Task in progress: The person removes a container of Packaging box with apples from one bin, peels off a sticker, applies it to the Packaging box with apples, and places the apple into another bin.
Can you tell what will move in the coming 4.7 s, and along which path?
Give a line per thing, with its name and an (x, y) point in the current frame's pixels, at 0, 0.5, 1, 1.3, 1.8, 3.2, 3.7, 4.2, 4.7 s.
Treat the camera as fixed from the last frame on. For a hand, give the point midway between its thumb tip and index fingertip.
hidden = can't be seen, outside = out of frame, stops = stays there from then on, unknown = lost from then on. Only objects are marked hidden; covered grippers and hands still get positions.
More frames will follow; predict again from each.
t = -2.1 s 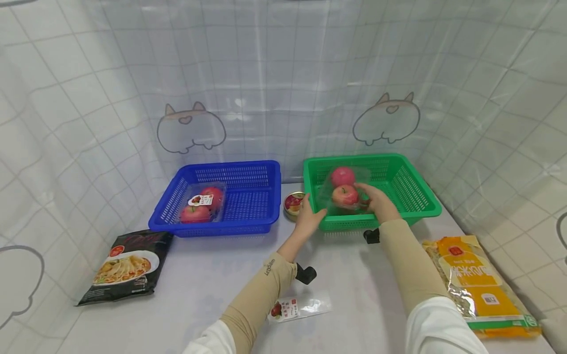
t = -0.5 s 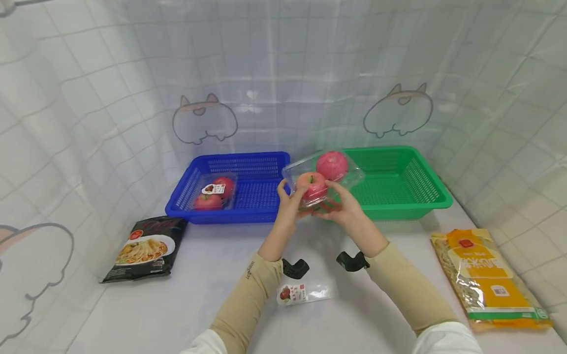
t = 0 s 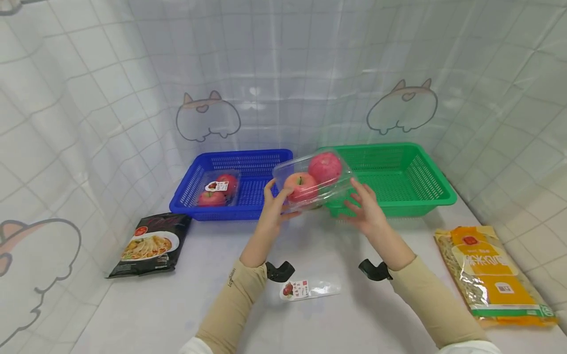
clear plastic box of two apples: (314, 179) (310, 200) (309, 224) (308, 238) (307, 244) (307, 240) stops
left hand: (276, 184) (269, 201) (268, 225) (269, 241) (269, 249) (263, 240) (251, 247) (256, 259) (280, 283)
right hand: (352, 183) (347, 190) (336, 213) (334, 225) (328, 235) (325, 229) (289, 291) (298, 292) (296, 294)

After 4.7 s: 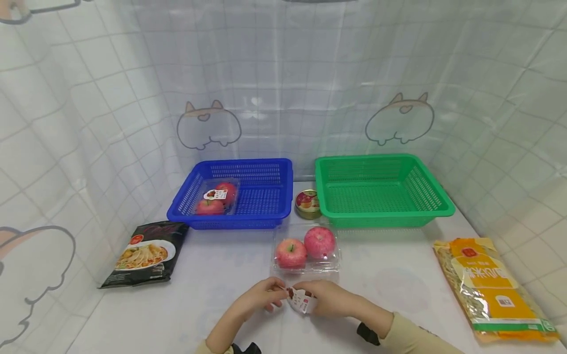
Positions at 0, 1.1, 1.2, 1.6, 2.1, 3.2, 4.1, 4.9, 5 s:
white fruit label sticker: (300, 300) (286, 305) (285, 304) (289, 299) (292, 290) (293, 255) (303, 240) stops
glossy sticker backing sheet: (312, 304) (305, 319) (305, 318) (304, 319) (305, 313) (311, 313) stops
left hand: (279, 293) (279, 307) (281, 309) (284, 310) (272, 306) (284, 245) (291, 224) (294, 240) (294, 243)
right hand: (296, 305) (282, 302) (281, 302) (283, 300) (290, 300) (289, 249) (303, 246) stops

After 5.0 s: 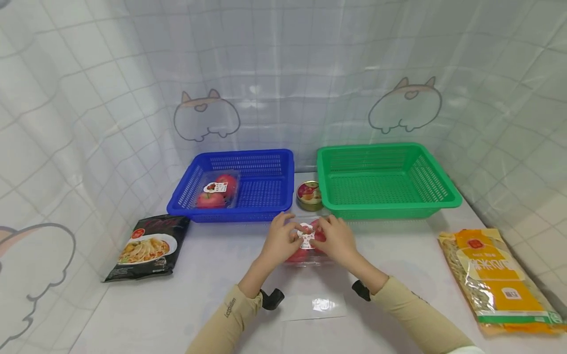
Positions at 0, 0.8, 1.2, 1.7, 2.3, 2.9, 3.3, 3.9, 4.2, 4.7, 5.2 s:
clear plastic box of two apples: (308, 243) (308, 243) (308, 242) (308, 243) (305, 252) (295, 237) (279, 209) (266, 190) (259, 183) (257, 177) (256, 180)
white fruit label sticker: (307, 236) (306, 236) (306, 236) (306, 238) (305, 250) (296, 232) (280, 202) (268, 182) (261, 174) (257, 169) (255, 175)
left hand: (295, 237) (291, 239) (269, 238) (271, 242) (270, 257) (255, 241) (244, 225) (238, 209) (232, 200) (220, 189) (226, 192)
right hand: (307, 239) (311, 235) (331, 240) (327, 243) (328, 244) (322, 216) (312, 199) (279, 196) (271, 187) (267, 180) (264, 183)

